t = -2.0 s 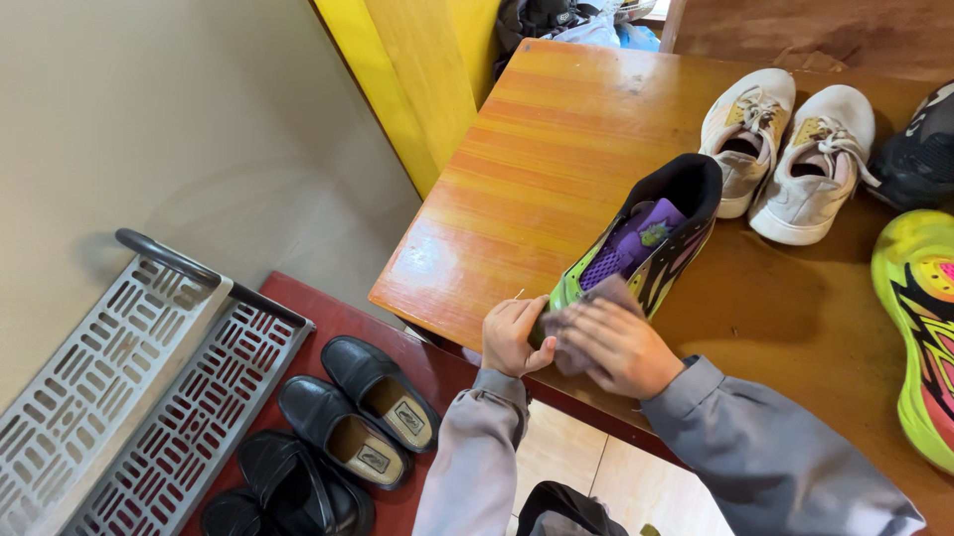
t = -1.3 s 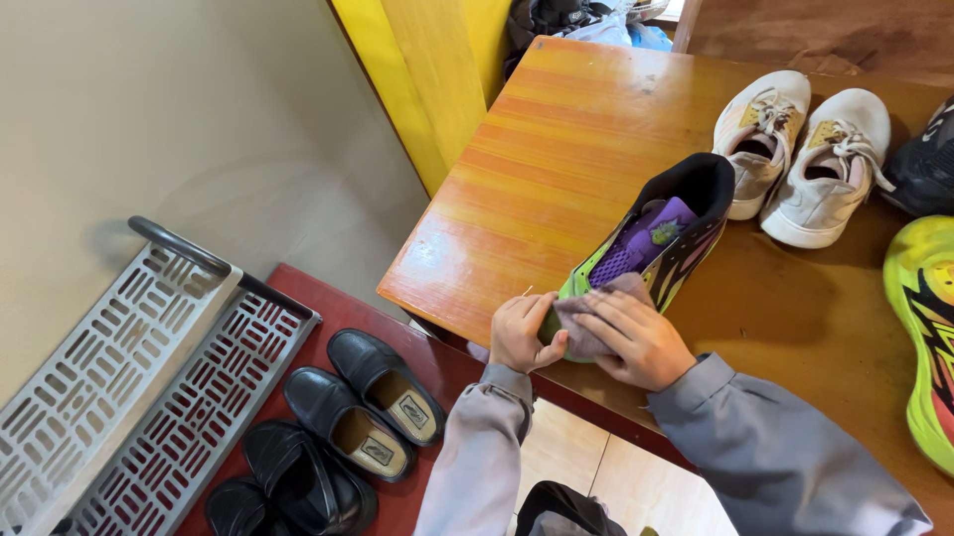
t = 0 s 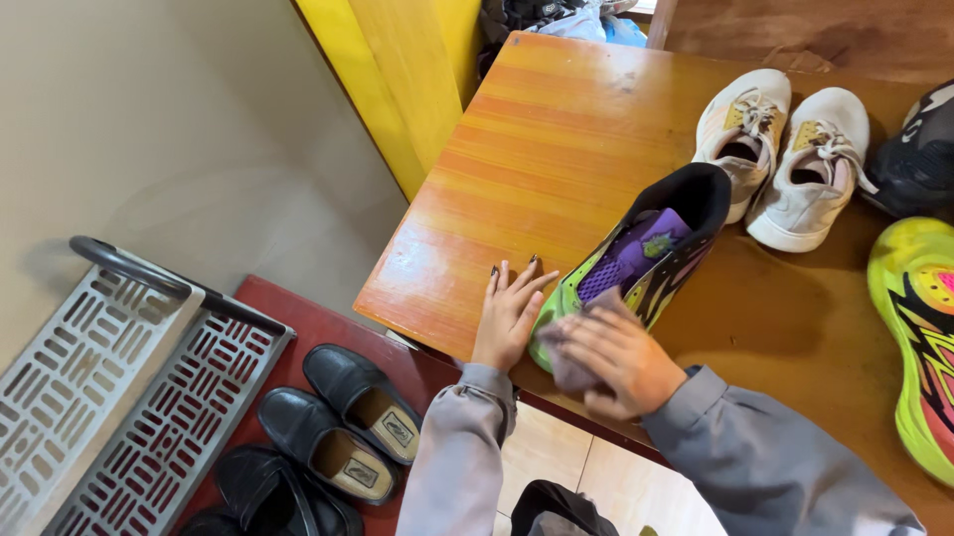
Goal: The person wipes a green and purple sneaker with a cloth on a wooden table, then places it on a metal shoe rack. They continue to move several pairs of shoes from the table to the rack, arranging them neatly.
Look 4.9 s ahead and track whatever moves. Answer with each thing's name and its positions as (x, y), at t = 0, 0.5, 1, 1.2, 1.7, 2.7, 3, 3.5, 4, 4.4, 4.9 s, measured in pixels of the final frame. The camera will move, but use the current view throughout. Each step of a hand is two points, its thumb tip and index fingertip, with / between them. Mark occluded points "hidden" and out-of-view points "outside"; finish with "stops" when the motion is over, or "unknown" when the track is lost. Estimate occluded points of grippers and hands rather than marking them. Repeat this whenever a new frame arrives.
mauve cloth: (581, 337) (589, 323) (579, 346) (626, 275) (621, 285) (663, 263) (609, 314) (592, 333) (576, 338) (676, 264) (621, 290)
right hand: (590, 386)/(566, 341) (583, 359)/(570, 340) (579, 374)/(559, 361) (631, 300)/(616, 280) (633, 314)/(609, 295) (661, 301)/(634, 277) (610, 343)/(580, 339) (594, 364)/(570, 357) (587, 372)/(565, 360) (677, 289)/(659, 269) (620, 309)/(607, 302)

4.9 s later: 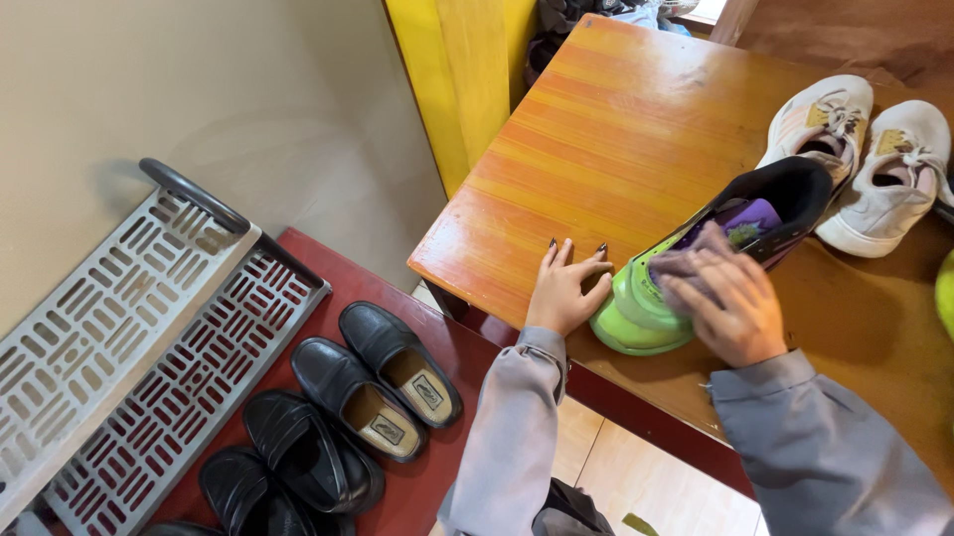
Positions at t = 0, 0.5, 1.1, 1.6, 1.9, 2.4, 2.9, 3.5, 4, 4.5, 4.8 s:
green and purple sneaker: (710, 246) (715, 248) (707, 246) (708, 246) (712, 253) (709, 261) (671, 252) (677, 278) (679, 257) (670, 253) (667, 254)
mauve cloth: (689, 268) (674, 302) (659, 300) (630, 325) (669, 320) (715, 345) (757, 317) (790, 309) (812, 310) (768, 290) (750, 292)
left hand: (608, 278)/(609, 267) (609, 278)/(609, 265) (625, 288)/(614, 245) (622, 286)/(614, 251) (626, 288)/(621, 252) (638, 319)/(639, 269) (685, 382)/(650, 309) (669, 299)/(719, 198) (692, 270)/(655, 228) (692, 260)/(652, 221) (688, 257)/(647, 219)
right hand: (683, 288)/(673, 278) (670, 342)/(650, 328) (658, 332)/(632, 322) (631, 363)/(618, 353) (665, 364)/(644, 333) (690, 366)/(711, 329) (690, 351)/(758, 302) (752, 359)/(779, 288) (823, 299)/(872, 280) (763, 294)/(786, 262) (717, 322)/(717, 277)

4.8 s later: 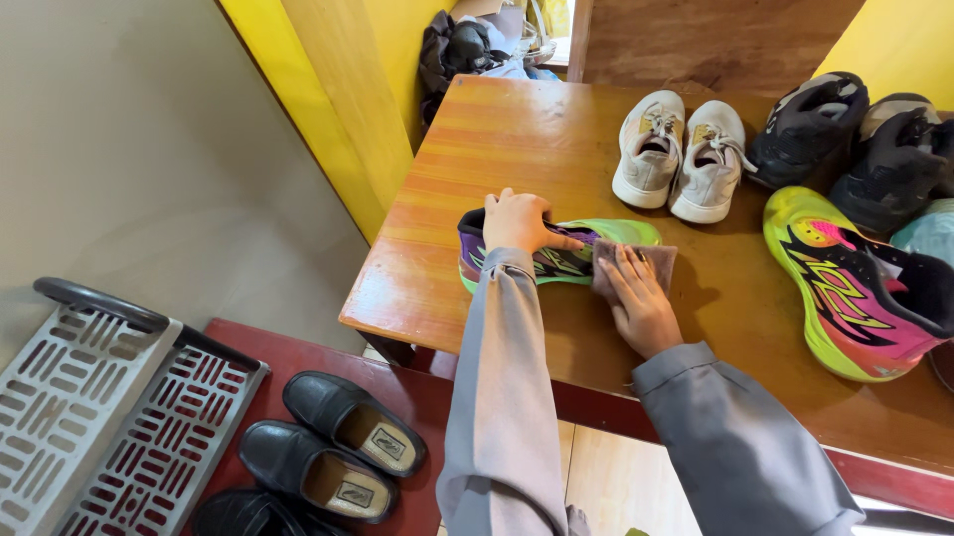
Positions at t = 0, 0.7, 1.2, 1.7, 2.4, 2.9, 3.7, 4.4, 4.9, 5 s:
mauve cloth: (634, 268) (642, 264) (638, 269) (630, 273) (637, 253) (632, 254) (644, 252) (641, 249) (647, 251) (641, 257)
left hand: (580, 251)/(541, 228) (583, 248)/(542, 226) (584, 247)/(542, 224) (591, 254)/(549, 232) (556, 247)/(507, 200) (540, 230)/(496, 195) (541, 235)/(503, 199) (542, 252)/(514, 216) stops
right hand: (617, 300)/(605, 262) (635, 291)/(630, 247) (639, 297)/(616, 254) (622, 297)/(602, 262) (624, 282)/(622, 235) (620, 279)/(608, 240) (635, 274)/(624, 241) (648, 267)/(638, 237) (657, 265)/(649, 237) (648, 272)/(638, 250)

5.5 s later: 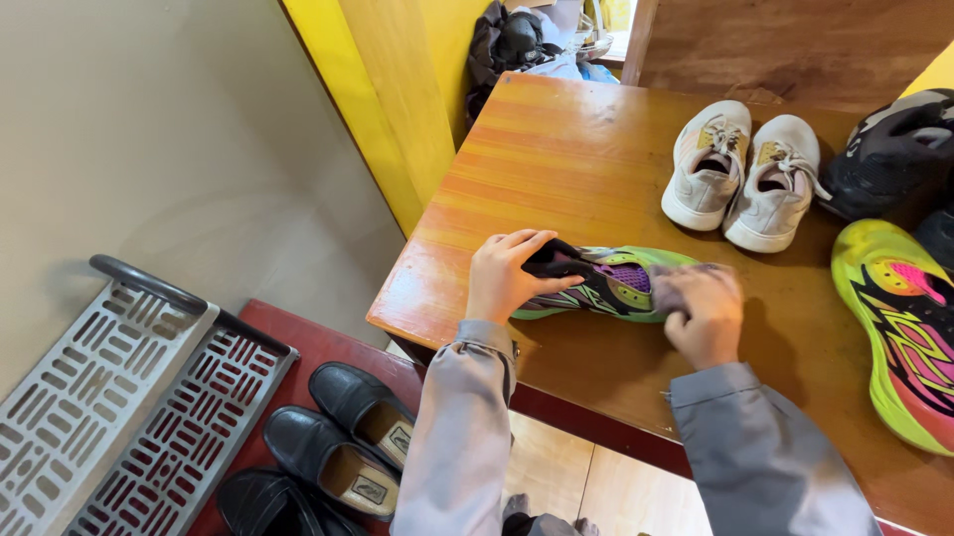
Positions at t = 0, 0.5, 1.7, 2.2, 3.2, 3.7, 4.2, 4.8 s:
green and purple sneaker: (599, 283) (606, 263) (602, 295) (662, 302) (765, 307) (613, 313) (424, 382) outside
mauve cloth: (683, 284) (724, 297) (567, 204) (490, 241) (490, 241) (490, 241) (490, 241) hidden
left hand: (574, 273)/(549, 233) (587, 279)/(551, 240) (564, 211)/(547, 177) (703, 403)/(656, 300) (793, 390)/(745, 349) (672, 404)/(606, 382) (498, 460)/(433, 470) outside
right hand: (686, 303)/(672, 278) (734, 287)/(736, 271) (647, 245)/(686, 213) (710, 347)/(729, 310) (917, 348)/outside (701, 324)/(702, 272) (495, 367)/(479, 311) outside

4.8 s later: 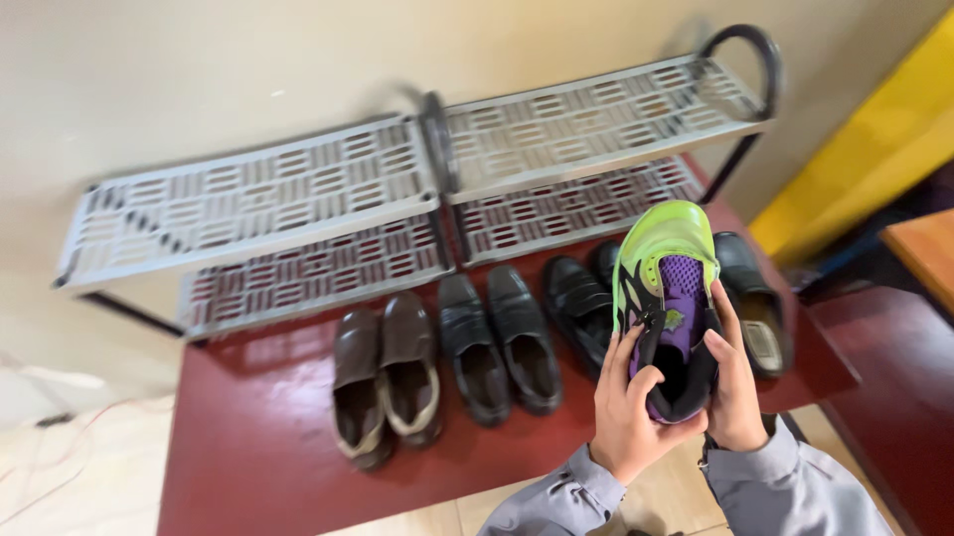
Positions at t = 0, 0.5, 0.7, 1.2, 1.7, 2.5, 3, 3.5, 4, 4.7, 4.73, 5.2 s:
green and purple sneaker: (669, 305) (543, 328) (516, 329) (454, 337) (342, 359) (262, 393) (266, 400) (242, 415) stops
left hand: (701, 402)/(654, 374) (593, 409)/(546, 395) (567, 404)/(524, 395) (498, 408)/(452, 401) (365, 431)/(314, 427) (287, 455)/(243, 450) (287, 467)/(240, 459) (269, 472)/(227, 468) (281, 449)/(243, 429) (538, 331)/(522, 287) (553, 330)/(539, 285) (769, 374)/(780, 315)
right hand: (712, 334)/(708, 281) (583, 346)/(569, 297) (557, 341)/(540, 298) (489, 354)/(475, 311) (363, 388)/(367, 336) (282, 419)/(284, 376) (281, 432)/(291, 388) (284, 437)/(296, 407) (363, 400)/(363, 358) (665, 325)/(686, 284) (683, 329)/(706, 289) (922, 441)/outside

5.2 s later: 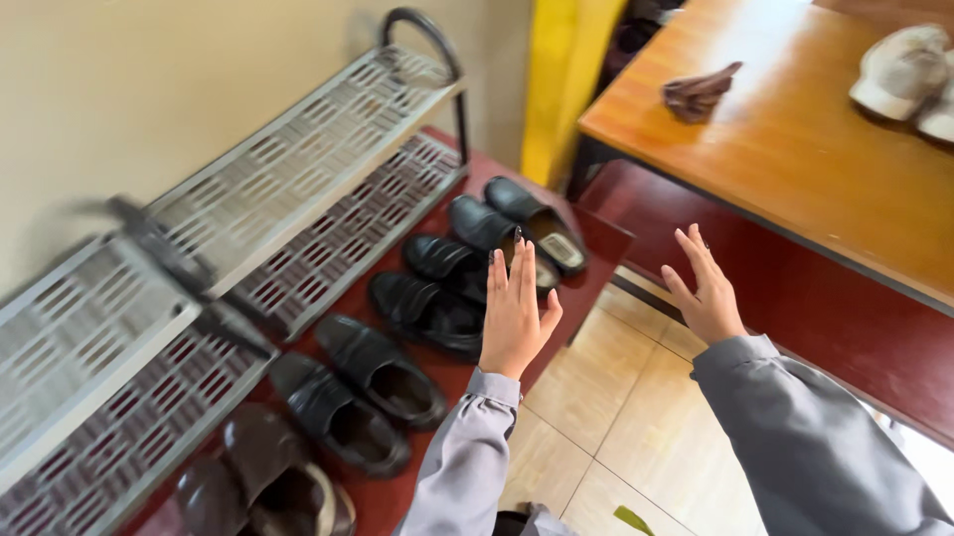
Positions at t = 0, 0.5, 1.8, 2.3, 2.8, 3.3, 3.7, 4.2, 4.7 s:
yellow and pink sneaker: hidden outside outside outside (853, 194) (652, 251) (460, 366) outside outside
left hand: (551, 291)/(526, 244) (686, 272)/(680, 218) (929, 227)/(927, 172) (869, 199)/(841, 160) (782, 210)/(735, 176) (618, 249)/(555, 244) (465, 332)/(395, 337) (288, 501)/(234, 495) outside
right hand: (666, 272)/(680, 232) (798, 283)/(826, 245) outside outside (811, 263)/(898, 232) (652, 297)/(709, 245) (504, 390)/(534, 324) outside/(370, 457) outside

